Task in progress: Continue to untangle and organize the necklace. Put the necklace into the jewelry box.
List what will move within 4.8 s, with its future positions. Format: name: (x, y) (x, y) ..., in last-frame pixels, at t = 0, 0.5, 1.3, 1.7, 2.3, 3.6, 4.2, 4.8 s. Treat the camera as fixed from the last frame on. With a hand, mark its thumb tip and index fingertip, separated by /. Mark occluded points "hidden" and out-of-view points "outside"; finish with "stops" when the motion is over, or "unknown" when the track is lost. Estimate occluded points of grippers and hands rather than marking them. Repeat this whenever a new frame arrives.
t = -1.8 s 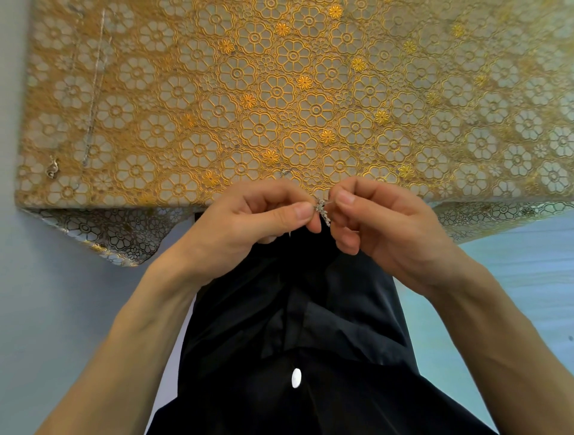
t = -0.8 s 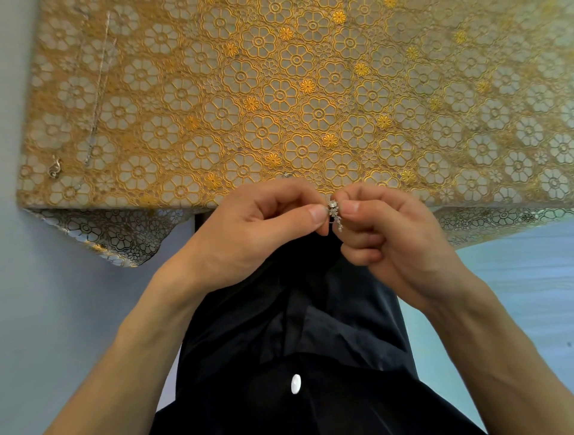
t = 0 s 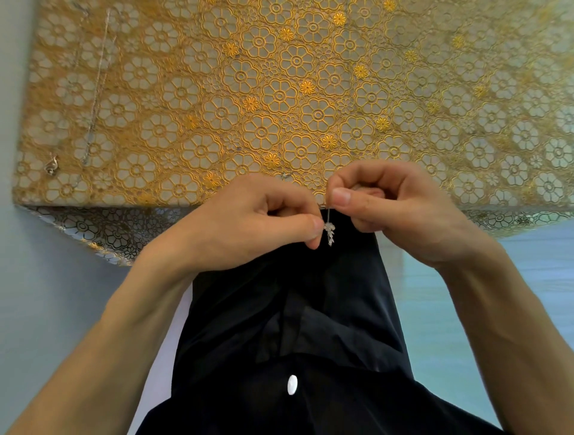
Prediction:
silver necklace with leaf-shaped pendant: (330, 230) (322, 183) (304, 126) (352, 77) (357, 103) (331, 98) (251, 172) (325, 178)
thin silver chain: (97, 90) (97, 90) (97, 90) (97, 90) (97, 90) (97, 90) (88, 152) (224, 161)
left hand: (327, 226)/(316, 243) (299, 189)/(300, 214) (259, 63)/(284, 70) (309, 19)/(330, 37) (358, 90)/(367, 106) (141, 169)/(153, 178) (82, 151)/(85, 154) (200, 150)/(212, 180)
right hand: (327, 199)/(330, 205) (351, 178)/(352, 184) (337, 180)/(333, 188) (384, 127)/(377, 118) (363, 89)/(365, 98) (339, 92)/(331, 105) (253, 167)/(254, 173) (333, 169)/(327, 180)

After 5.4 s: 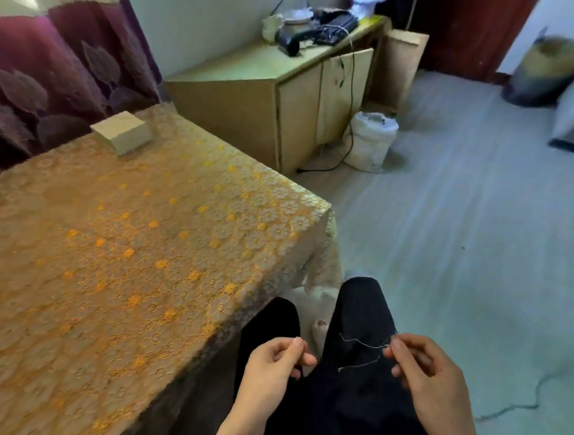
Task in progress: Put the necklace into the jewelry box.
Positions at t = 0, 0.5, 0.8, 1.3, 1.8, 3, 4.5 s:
silver necklace with leaf-shaped pendant: (377, 348) (418, 309) (453, 238) (554, 78) (457, 54) (243, 27) (113, 101)
thin silver chain: (302, 345) (358, 296) (378, 224) (456, 114) (363, 53) (220, 51) (159, 102)
left hand: (298, 336)/(309, 346) (347, 286)/(354, 292) (371, 222)/(376, 228) (434, 107)/(440, 109) (369, 63)/(372, 66) (222, 54)/(225, 57) (161, 108)/(160, 110)
right hand: (391, 343)/(392, 343) (427, 308)/(426, 309) (460, 240)/(459, 240) (555, 82)/(562, 78) (458, 56)/(460, 53) (244, 25)/(247, 24) (104, 102)/(109, 103)

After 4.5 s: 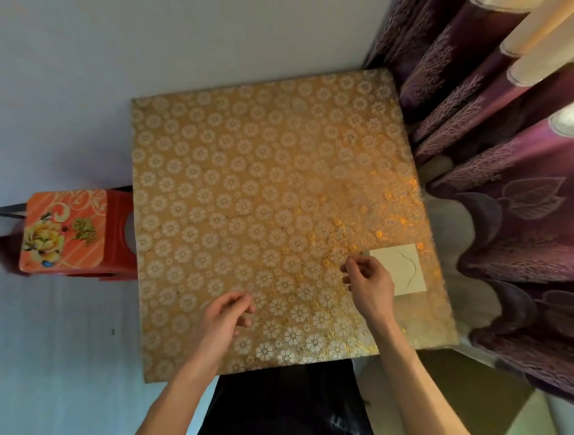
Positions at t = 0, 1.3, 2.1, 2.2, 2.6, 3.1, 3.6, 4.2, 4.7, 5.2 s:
silver necklace with leaf-shaped pendant: (345, 267) (343, 298) stops
thin silver chain: (250, 300) (303, 292) hidden hidden hidden hidden hidden hidden hidden hidden
left hand: (250, 299)/(254, 297) (305, 292)/(303, 289) (378, 300)/(356, 244) (378, 296)/(354, 244) (378, 296)/(356, 247) (383, 301)/(361, 244) (379, 303)/(364, 247) (270, 281)/(260, 258) stops
right hand: (351, 258)/(347, 262) (374, 282)/(388, 272) (372, 285)/(379, 281) (372, 285)/(379, 282) (380, 286)/(388, 285) (482, 284)/(485, 276) (446, 292)/(467, 289) (341, 308)/(347, 303) (342, 297)/(341, 305) (345, 299)/(351, 302)

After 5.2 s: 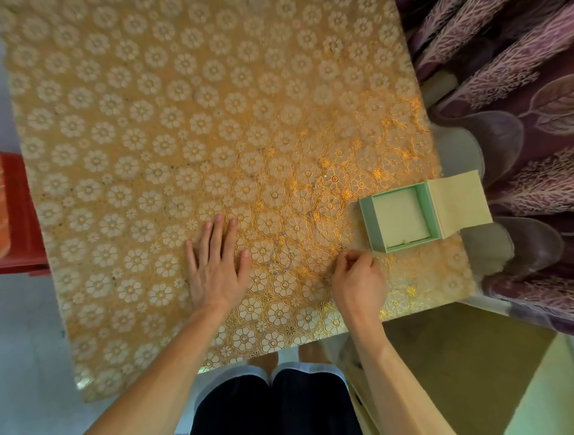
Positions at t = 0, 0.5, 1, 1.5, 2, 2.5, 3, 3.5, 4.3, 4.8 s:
silver necklace with leaf-shaped pendant: (344, 251) (346, 256) (419, 259) (444, 254) (434, 231) (410, 215) (420, 223) (422, 220) (419, 213) (419, 213)
left hand: (244, 248)/(227, 220) (282, 239)/(268, 208) (393, 256)/(388, 270) (437, 225)/(428, 225) (431, 202)/(423, 194) (387, 193)/(397, 187) (416, 201)/(426, 191) (407, 195)/(422, 190) (254, 250)/(243, 221) (251, 253)/(241, 223)
right hand: (345, 257)/(353, 261) (348, 259)/(348, 262) (445, 262)/(443, 256) (464, 276)/(462, 273) (450, 257)/(450, 254) (431, 224)/(428, 224) (419, 227)/(439, 234) (433, 226)/(442, 232) (304, 269)/(306, 259) (274, 276)/(277, 269)

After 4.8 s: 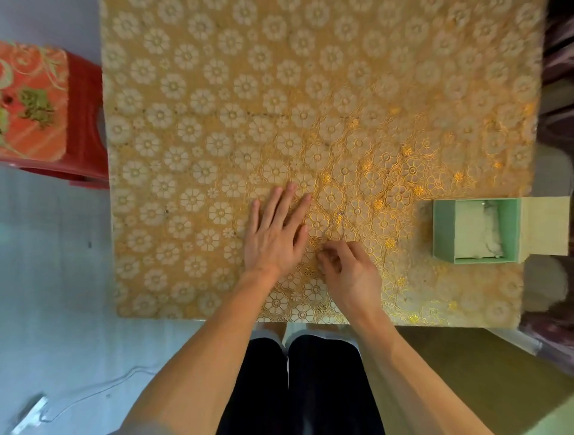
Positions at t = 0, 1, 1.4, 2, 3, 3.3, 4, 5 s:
thin silver chain: (321, 250) (401, 265) (456, 272) (520, 260) (480, 230) (484, 232) (480, 231) (499, 257)
left hand: (304, 223)/(301, 191) (386, 261)/(389, 263) (420, 245)/(415, 249) (516, 202)/(517, 202) (487, 217)/(474, 209) (500, 212)/(489, 203) (482, 209)/(481, 201) outside/(273, 429)
right hand: (322, 253)/(326, 247) (426, 262)/(425, 260) (507, 295)/(509, 284) (529, 316)/(537, 313) (482, 253)/(475, 254) (488, 250)/(479, 250) (484, 253)/(477, 256) outside

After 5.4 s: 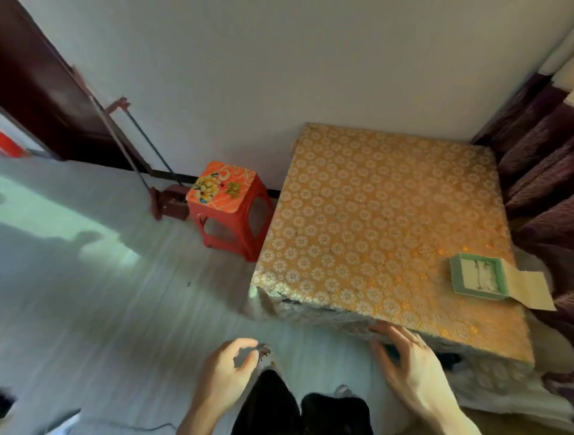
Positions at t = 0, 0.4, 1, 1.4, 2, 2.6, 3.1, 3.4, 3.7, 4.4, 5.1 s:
left hand: (256, 356)/(261, 348) (133, 364)/(137, 356) (103, 293)/(107, 286) (121, 232)/(127, 226) (169, 174)/(175, 174) (223, 153)/(229, 156) (266, 137)/(270, 141) (301, 109)/(304, 114) (308, 123)/(313, 124) (307, 131)/(307, 132) (314, 135)/(315, 136)
right hand: (372, 346)/(365, 331) (219, 317)/(218, 308) (165, 284)/(165, 276) (173, 212)/(173, 208) (192, 184)/(196, 182) (248, 166)/(253, 166) (286, 144)/(289, 149) (313, 112)/(315, 117) (325, 132)/(326, 134) (318, 155)/(332, 156) (319, 135)/(318, 143)

